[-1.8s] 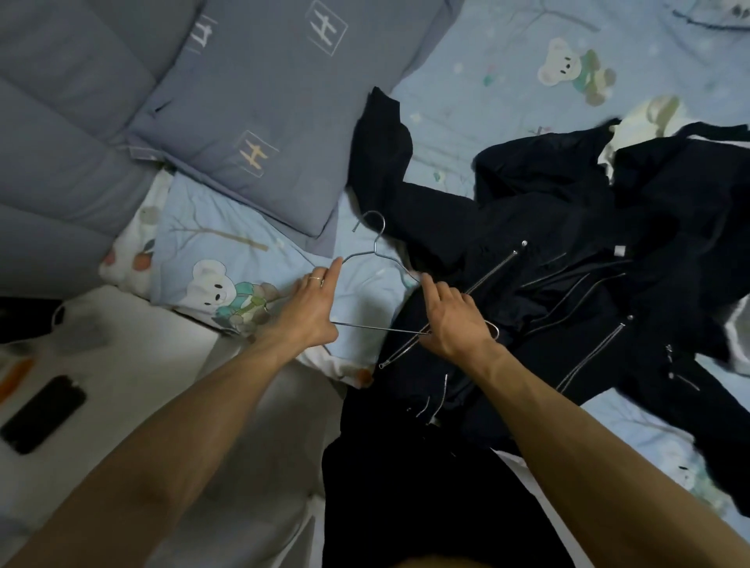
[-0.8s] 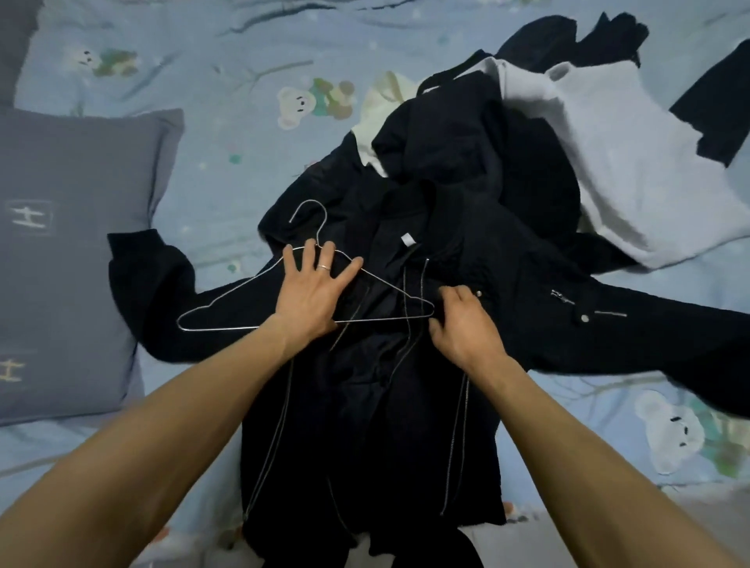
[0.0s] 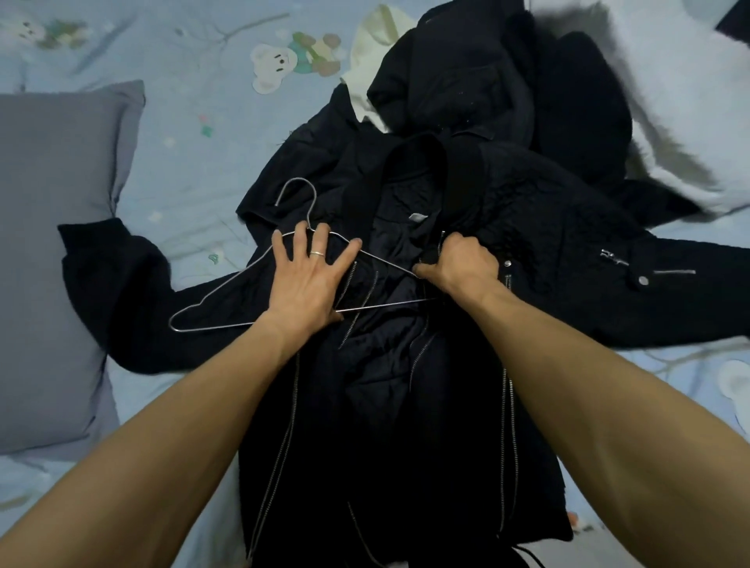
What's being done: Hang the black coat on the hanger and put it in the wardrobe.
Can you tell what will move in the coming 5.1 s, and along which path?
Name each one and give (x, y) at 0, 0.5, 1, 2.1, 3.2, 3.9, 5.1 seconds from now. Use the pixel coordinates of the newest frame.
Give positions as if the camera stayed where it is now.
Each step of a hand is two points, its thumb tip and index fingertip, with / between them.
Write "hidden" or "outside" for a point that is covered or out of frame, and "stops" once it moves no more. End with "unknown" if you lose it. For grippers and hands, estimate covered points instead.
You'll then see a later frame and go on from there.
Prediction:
silver wire hanger: (311, 276) (300, 270) (414, 239) (437, 202) (452, 203) (426, 198) hidden
black jacket with silver zippers: (398, 357) (395, 350) (434, 352) (415, 352) (434, 319) (436, 369) hidden
left hand: (340, 319)/(349, 235) (336, 320)/(344, 227) (432, 287)/(434, 176) (344, 271)/(309, 236) (396, 206)/(373, 160) (392, 163)/(409, 154) unknown
right hand: (414, 264)/(448, 252) (468, 267)/(470, 257) (470, 267)/(480, 258) (406, 235)/(373, 182) (461, 202)/(500, 131) (508, 187)/(524, 175) unknown

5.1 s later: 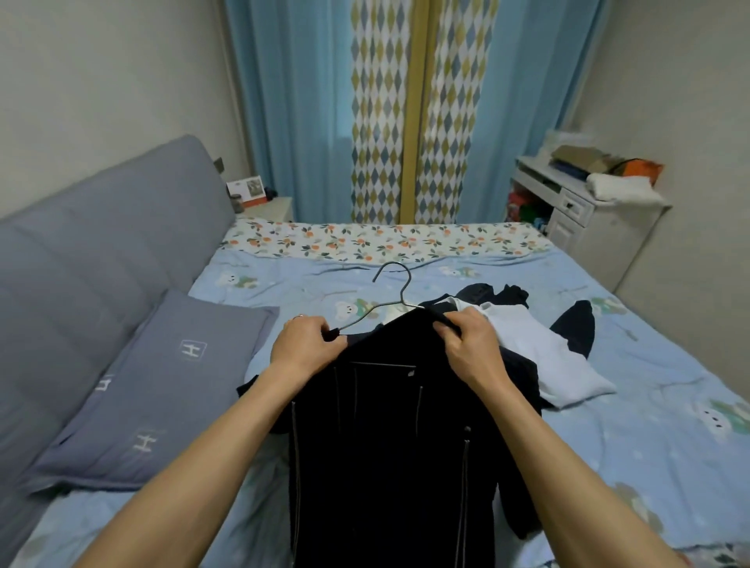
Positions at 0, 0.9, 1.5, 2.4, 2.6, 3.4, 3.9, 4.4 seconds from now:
silver wire hanger: (389, 331) (422, 328) (428, 337) (417, 323) (413, 323) (423, 322) (417, 315) (403, 312)
black jacket with silver zippers: (393, 439) (430, 454) (433, 457) (431, 449) (429, 448) (427, 447) (427, 440) (423, 437)
left hand: (341, 336)/(325, 343) (366, 329)/(336, 322) (351, 290)/(345, 318) (372, 302)/(379, 287) (370, 301)/(376, 288) (385, 302)/(389, 302) (404, 282)/(405, 281) (394, 273)/(397, 269)
right hand: (437, 321)/(437, 332) (473, 318)/(465, 319) (470, 330)/(462, 331) (480, 320)/(469, 316) (480, 325)/(471, 324) (460, 298)/(464, 316) (466, 298)/(472, 315) (455, 297)/(447, 296)

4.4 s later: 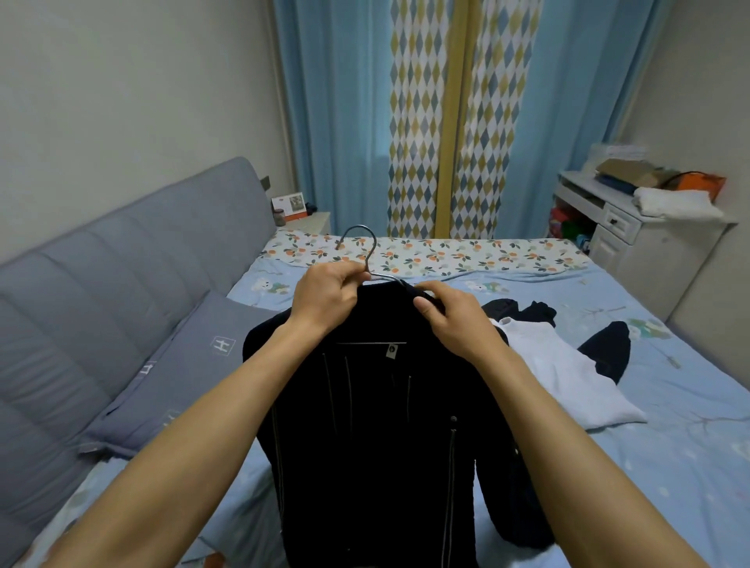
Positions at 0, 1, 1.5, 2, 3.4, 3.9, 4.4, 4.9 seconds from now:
silver wire hanger: (369, 307) outside outside hidden hidden hidden hidden hidden
black jacket with silver zippers: (377, 422) (127, 509) outside outside hidden hidden hidden hidden
left hand: (361, 271)/(366, 268) outside outside unknown
right hand: (417, 295)/(414, 295) (52, 333)/(109, 341) outside unknown

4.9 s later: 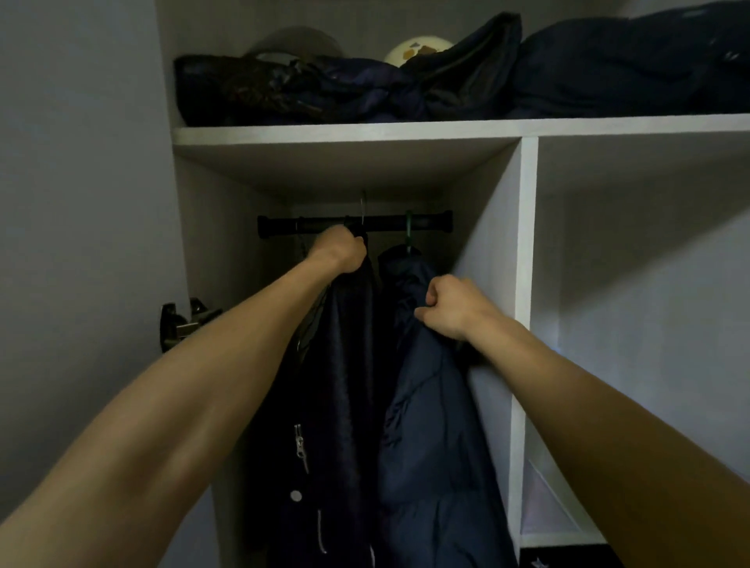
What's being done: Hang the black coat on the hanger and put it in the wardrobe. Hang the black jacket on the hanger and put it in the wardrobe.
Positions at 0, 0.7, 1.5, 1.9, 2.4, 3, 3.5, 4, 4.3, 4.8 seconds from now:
silver wire hanger: (362, 240) (369, 270) (369, 264) (369, 264) (369, 264) (369, 264) hidden hidden hidden hidden
black jacket with silver zippers: (328, 416) (342, 427) (343, 456) (343, 456) (343, 456) (343, 456) (343, 456) hidden hidden hidden
silver wire hanger: (347, 280) (347, 280) (347, 280) (336, 287) (357, 314) outside outside hidden hidden hidden
left hand: (360, 237)/(347, 247) (381, 281)/(373, 290) (346, 325)/(334, 332) (331, 295)/(336, 310) (379, 319)/(383, 330) outside unknown
right hand: (419, 310)/(431, 309) (407, 345)/(433, 336) (409, 342)/(414, 336) (407, 354)/(406, 358) (421, 362)/(420, 371) outside unknown

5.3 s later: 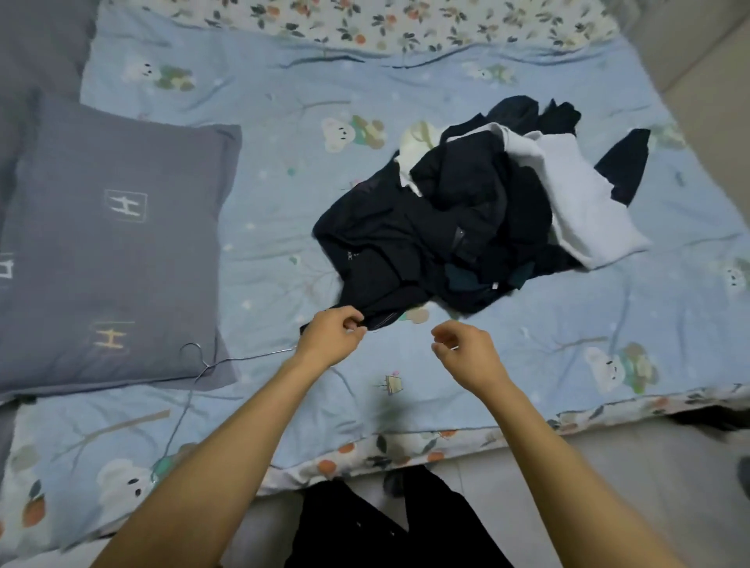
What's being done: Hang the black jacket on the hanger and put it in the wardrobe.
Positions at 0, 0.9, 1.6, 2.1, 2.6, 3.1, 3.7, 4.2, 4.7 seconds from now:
black hooded coat: (398, 240) (444, 233) (440, 290) (530, 245) (657, 139) (699, 65) (535, 199) (429, 367) (428, 357)
left hand: (363, 329)/(362, 322) (414, 275)/(417, 270) (417, 334)/(404, 276) (502, 180)/(525, 156) outside outside outside (398, 336)/(386, 327) (416, 375)/(420, 375)
right hand: (437, 344)/(434, 335) (465, 307)/(463, 290) (494, 311)/(474, 298) (619, 212)/(620, 210) outside outside outside (474, 315)/(473, 321) (499, 377)/(491, 365)

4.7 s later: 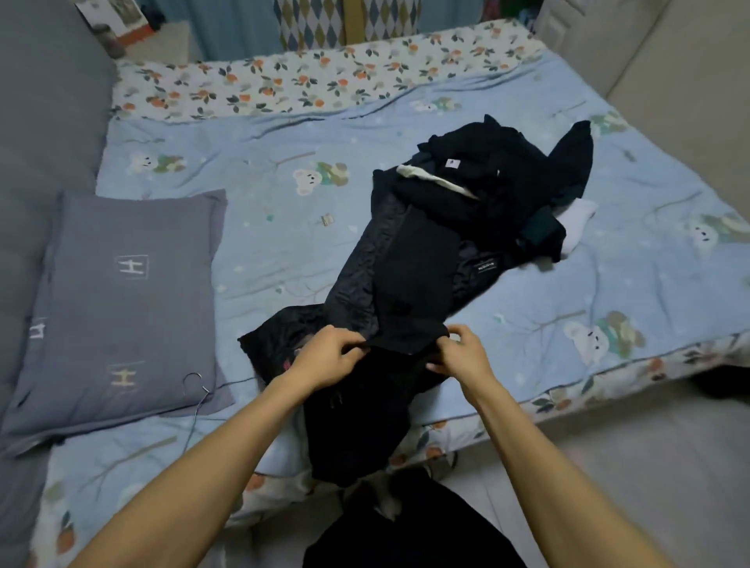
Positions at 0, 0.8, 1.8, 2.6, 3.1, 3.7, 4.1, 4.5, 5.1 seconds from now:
black hooded coat: (375, 334) (408, 319) (418, 309) (579, 206) (595, 324) (549, 366) (523, 385) (491, 394) (439, 342)
left hand: (364, 349)/(370, 350) (402, 316)/(408, 296) (412, 258)/(420, 269) outside (511, 60)/(491, 89) (412, 186)/(425, 215) (437, 264)/(446, 279) (442, 357)/(462, 369) (425, 315)/(410, 325)
right hand: (440, 341)/(434, 334) (473, 348)/(481, 328) (467, 306)/(469, 313) outside (712, 124)/(724, 118) (637, 177)/(627, 179) (571, 264)/(568, 275) (515, 351)/(499, 344) (466, 315)/(463, 307)

